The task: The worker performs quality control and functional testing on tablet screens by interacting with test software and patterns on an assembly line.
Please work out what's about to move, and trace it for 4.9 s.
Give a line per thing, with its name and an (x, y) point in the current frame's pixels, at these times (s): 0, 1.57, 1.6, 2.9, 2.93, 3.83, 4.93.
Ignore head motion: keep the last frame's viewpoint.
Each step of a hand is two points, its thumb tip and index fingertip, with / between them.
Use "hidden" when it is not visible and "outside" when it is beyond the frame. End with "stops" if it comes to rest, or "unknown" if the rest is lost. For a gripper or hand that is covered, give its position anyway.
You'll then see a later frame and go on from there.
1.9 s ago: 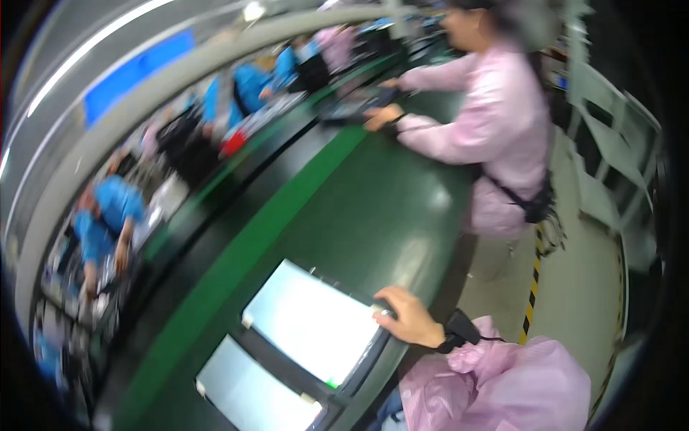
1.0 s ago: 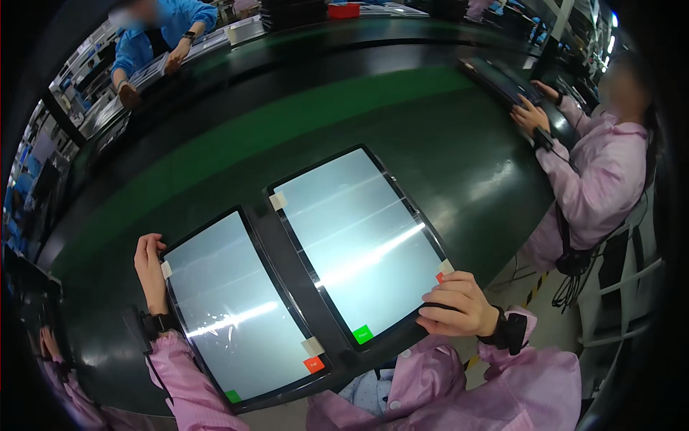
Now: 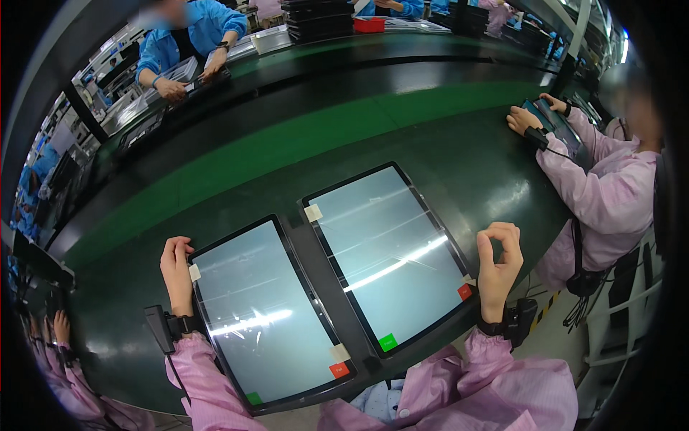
left hand: (180, 241)/(188, 241) (144, 247)/(152, 247) (144, 248)/(153, 248) (276, 171)/(281, 171) (275, 178)/(281, 178) (299, 317)/(273, 287) (284, 325)/(282, 311)
right hand: (476, 240)/(481, 239) (484, 236)/(486, 232) (483, 236)/(485, 233) (373, 395)/(355, 376) (380, 388)/(361, 368) (466, 247)/(454, 237) (405, 256)/(388, 250)

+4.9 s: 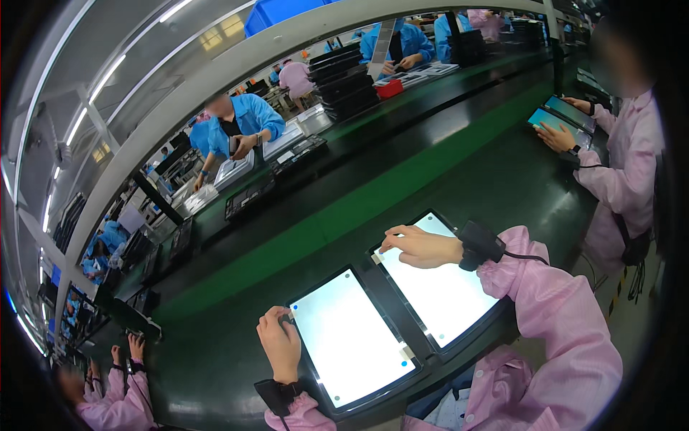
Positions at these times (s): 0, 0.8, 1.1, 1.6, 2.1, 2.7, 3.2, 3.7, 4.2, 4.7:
left hand: (284, 326)/(282, 311) (307, 324)/(309, 307) (315, 335)/(317, 318) (335, 352)/(339, 330) (360, 364)/(369, 337) (351, 364)/(360, 335) (283, 270)/(279, 243) (285, 264)/(285, 237) (294, 310)/(291, 286) (305, 372)/(298, 349)
right hand: (404, 256)/(387, 250) (418, 249)/(400, 243) (426, 246)/(409, 236) (458, 242)/(437, 228) (485, 250)/(459, 230) (503, 250)/(480, 236) (420, 169)/(397, 156) (410, 164)/(392, 152) (432, 229)/(408, 217) (445, 306)/(421, 294)

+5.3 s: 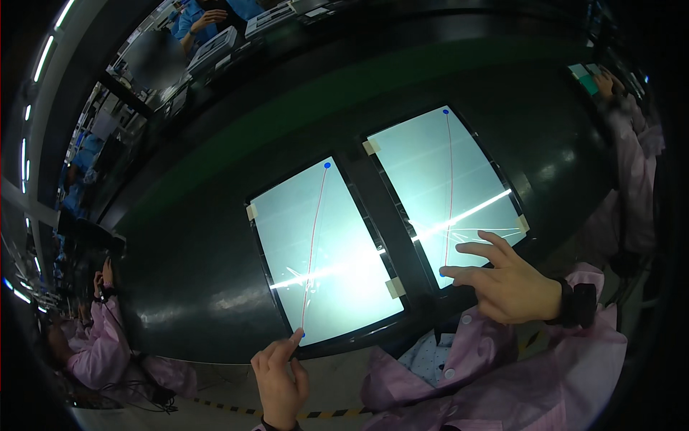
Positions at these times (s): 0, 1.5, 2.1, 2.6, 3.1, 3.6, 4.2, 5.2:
left hand: (294, 362)/(294, 336) (240, 240)/(227, 214) (298, 202)/(300, 172) (251, 225)/(249, 199) (288, 344)/(282, 313) (349, 362)/(346, 334) (327, 195)/(329, 164) (296, 234)/(288, 202)
right hand: (480, 298)/(461, 285) (460, 140)/(462, 98) (405, 152)/(384, 130) (458, 132)/(441, 109) (517, 227)/(502, 186) (496, 298)/(483, 260) (391, 167)/(376, 138) (425, 169)/(418, 148)

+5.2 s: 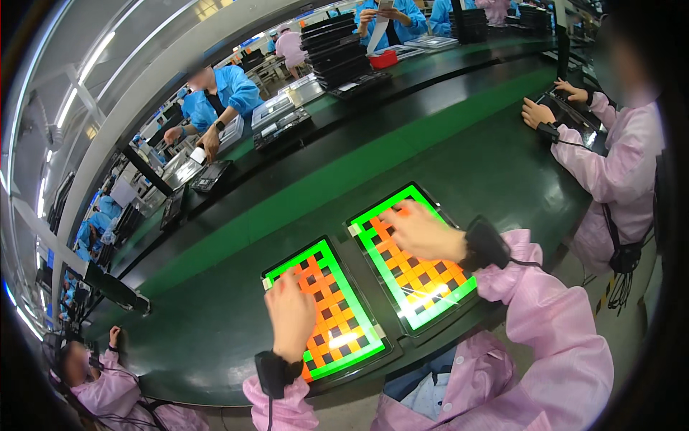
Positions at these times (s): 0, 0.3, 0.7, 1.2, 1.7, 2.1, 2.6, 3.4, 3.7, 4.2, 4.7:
left hand: (302, 296)/(295, 272) (319, 305)/(315, 275) (329, 318)/(322, 291) (349, 341)/(337, 310) (348, 371)/(345, 343) (290, 363)/(284, 344) (292, 379)/(289, 361) (314, 393)/(315, 361) (289, 303)/(289, 275) (325, 380)/(327, 348) (304, 290)/(304, 259)
right hand: (398, 238)/(392, 222) (394, 261)/(396, 250) (402, 279)/(391, 263) (413, 301)/(397, 276) (434, 318)/(416, 294) (471, 284)/(456, 264) (472, 277)/(460, 260) (394, 238)/(380, 223) (455, 321)/(432, 302) (406, 223)/(392, 204) (459, 268)/(442, 250)

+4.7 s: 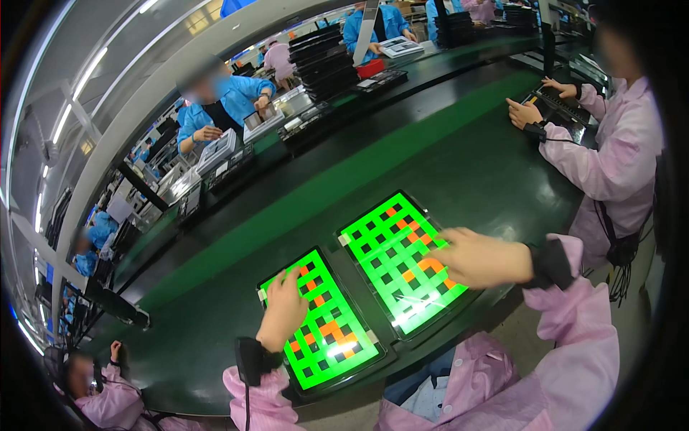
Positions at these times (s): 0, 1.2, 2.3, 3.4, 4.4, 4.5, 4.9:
black tray holding two tablets: (357, 293) (357, 293) (357, 293) (357, 293) (318, 227) (314, 222) (269, 183)
left hand: (301, 300)/(300, 270) (312, 367)/(317, 334) (297, 370)/(298, 341) (348, 371)/(351, 338) (316, 309)/(307, 308) (313, 300)/(305, 300) (295, 248)/(277, 238)
right hand: (452, 271)/(434, 254) (450, 259)/(434, 239) (446, 289)/(422, 269) (466, 274)/(445, 250) (432, 237)/(429, 203) (424, 228)/(423, 202) (370, 199)/(371, 180)

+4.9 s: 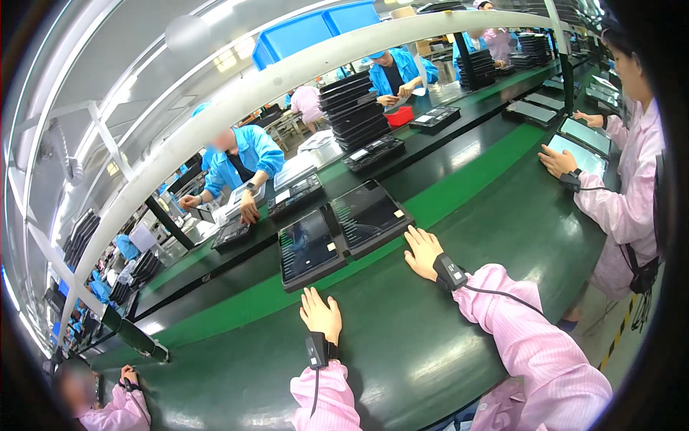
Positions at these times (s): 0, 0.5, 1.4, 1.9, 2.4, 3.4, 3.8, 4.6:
left hand: (330, 299)/(311, 289) (367, 307)/(366, 291) (375, 316)/(379, 297) (410, 356)/(388, 377) (481, 339)/(450, 359) (503, 382)/(477, 397) (461, 379)/(456, 392) (488, 410)/(482, 381)
right hand: (407, 251)/(408, 232) (389, 314)/(380, 300) (381, 329)/(372, 312) (389, 323)/(380, 308) (391, 321)/(382, 306) stops

